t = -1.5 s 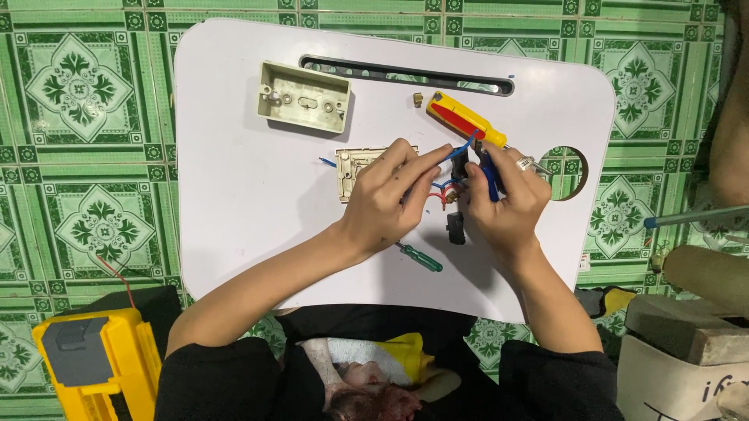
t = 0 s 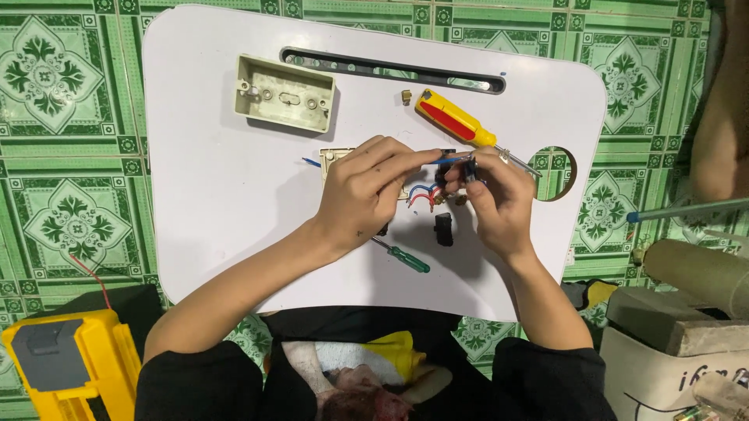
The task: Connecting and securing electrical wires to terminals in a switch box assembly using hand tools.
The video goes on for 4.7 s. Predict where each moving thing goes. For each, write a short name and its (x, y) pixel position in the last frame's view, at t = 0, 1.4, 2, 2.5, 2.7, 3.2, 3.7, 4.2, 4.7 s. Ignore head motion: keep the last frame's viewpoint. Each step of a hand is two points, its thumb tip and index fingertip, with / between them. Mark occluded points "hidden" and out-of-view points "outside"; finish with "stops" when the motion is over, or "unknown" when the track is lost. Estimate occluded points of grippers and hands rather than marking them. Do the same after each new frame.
blue insulated wire: (445, 160) (450, 179) (448, 173) (453, 167) stops
blue-handled wire cutters: (470, 171) (523, 192) (527, 183) (523, 178) (488, 183) (477, 187) stops
left hand: (406, 156)/(440, 154) (429, 182)/(456, 174) (429, 173)/(452, 164) (427, 170)/(445, 162) (425, 165)/(441, 153) (419, 168)/(441, 157) stops
right hand: (469, 181)/(451, 165) (478, 167)/(497, 170) (476, 169)/(500, 161) (479, 162)/(498, 157) (468, 170)/(469, 152) (457, 178)/(462, 144) stops

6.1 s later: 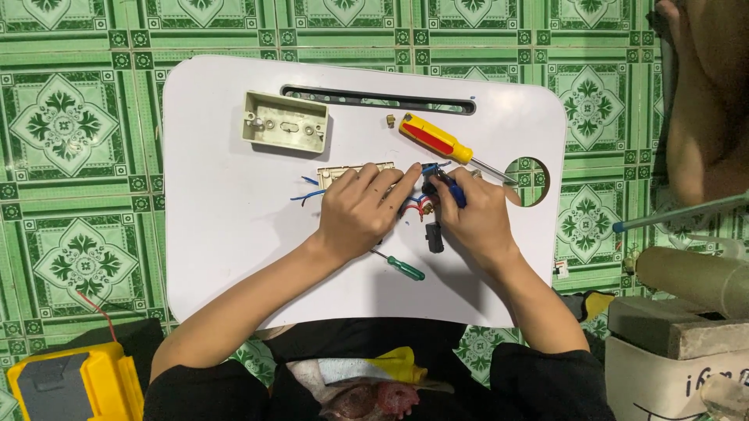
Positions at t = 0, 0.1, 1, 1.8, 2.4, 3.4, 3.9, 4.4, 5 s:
blue-handled wire cutters: (449, 186) (449, 186) (449, 188) (456, 194) (455, 194) (456, 192) (456, 192) (456, 192) (484, 176)
left hand: (395, 176)/(420, 164) (394, 177)/(420, 163) (402, 180)/(417, 164) (410, 184)/(418, 176) (407, 186)/(417, 174) (408, 187)/(417, 173) (411, 186)/(419, 174) (412, 185)/(419, 175) (406, 182)/(413, 167)
right hand: (432, 180)/(445, 190) (433, 179)/(445, 192) (429, 183)/(445, 197) (445, 192)/(435, 163) (450, 193)/(429, 167) (445, 188)/(439, 189) (446, 189)/(439, 193) (443, 186)/(453, 197) (472, 160)/(479, 190)

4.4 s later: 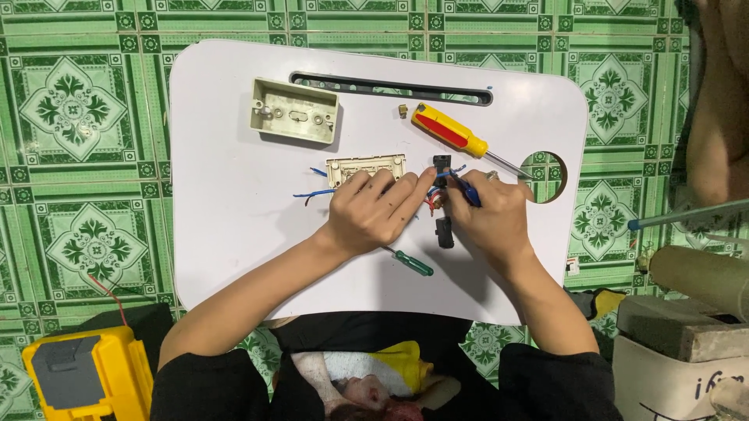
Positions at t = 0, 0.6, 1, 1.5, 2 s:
blue insulated wire: (440, 175) (430, 169) (430, 176) (402, 193) (405, 190)
blue-handled wire cutters: (466, 188) (496, 172) (465, 190) (455, 200) (456, 199)
right hand: (452, 182)/(463, 194) (484, 155)/(490, 187) (451, 183)/(449, 156) (438, 195)/(436, 162) (442, 198)/(441, 165)

